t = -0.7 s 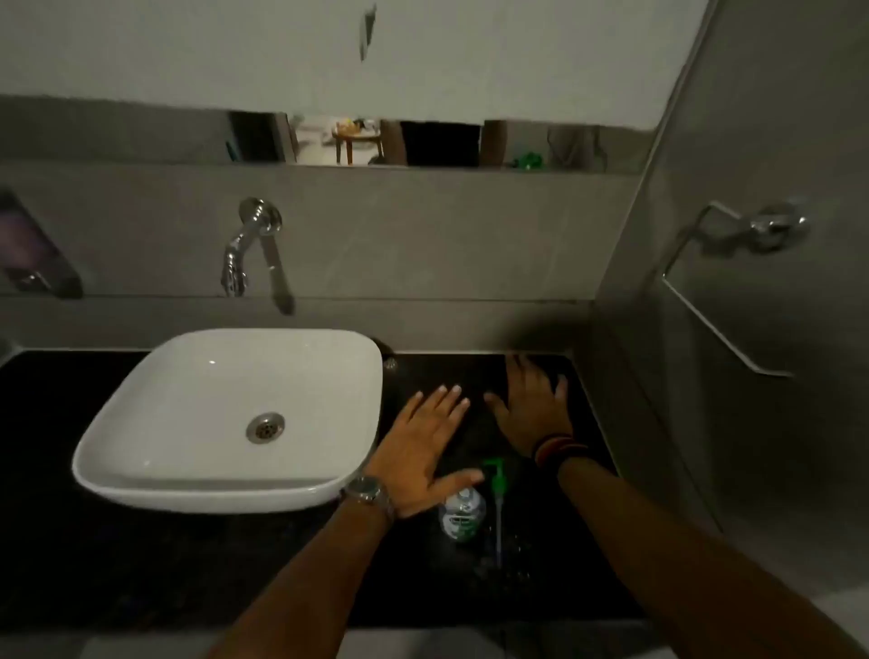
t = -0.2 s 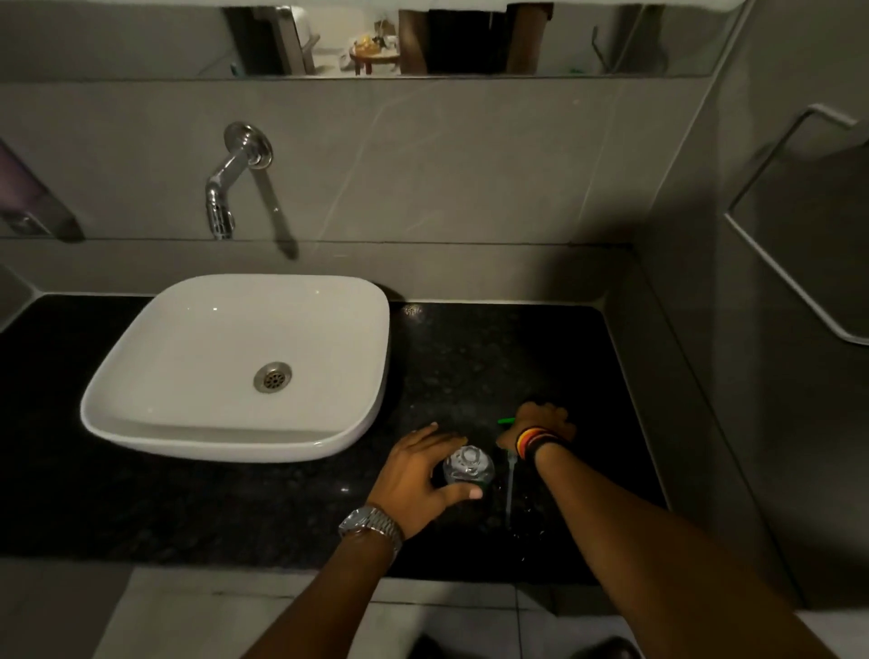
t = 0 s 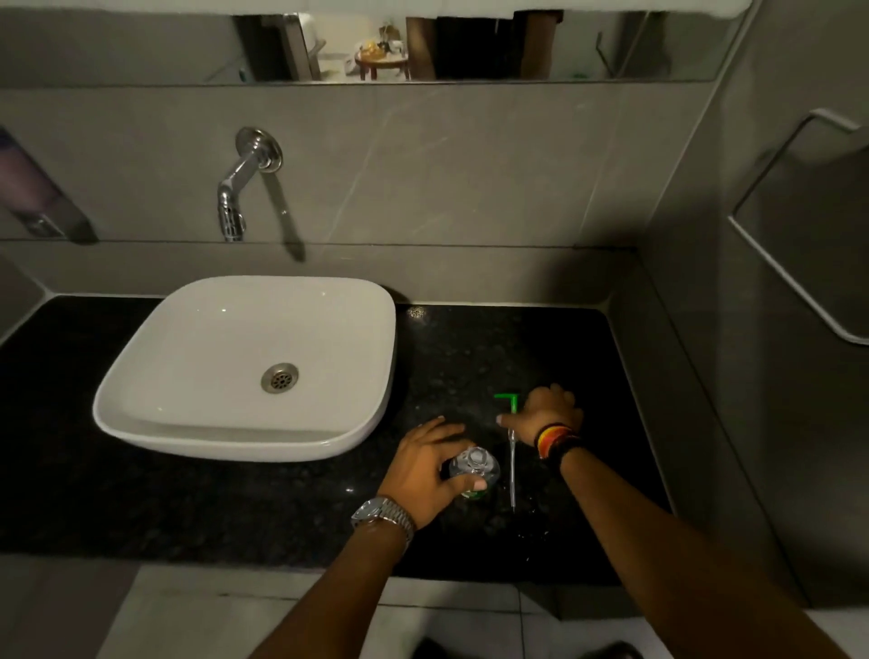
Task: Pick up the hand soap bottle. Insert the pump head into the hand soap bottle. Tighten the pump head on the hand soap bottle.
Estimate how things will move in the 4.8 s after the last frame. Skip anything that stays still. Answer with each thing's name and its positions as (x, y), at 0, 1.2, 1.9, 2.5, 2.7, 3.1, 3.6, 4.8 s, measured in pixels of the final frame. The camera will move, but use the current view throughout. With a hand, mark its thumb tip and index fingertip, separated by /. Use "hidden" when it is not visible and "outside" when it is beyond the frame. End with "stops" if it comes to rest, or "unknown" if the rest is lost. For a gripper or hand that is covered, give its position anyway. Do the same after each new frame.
green pump head with tube: (512, 406) (479, 434) (470, 447) (470, 463) (468, 463) (469, 452) stops
right hand: (498, 420)/(527, 410) (484, 447)/(495, 429) (458, 461)/(482, 450) (465, 471)/(490, 452) (468, 470)/(475, 448) (464, 465)/(480, 449) (456, 468)/(475, 442) (467, 470)/(485, 451)

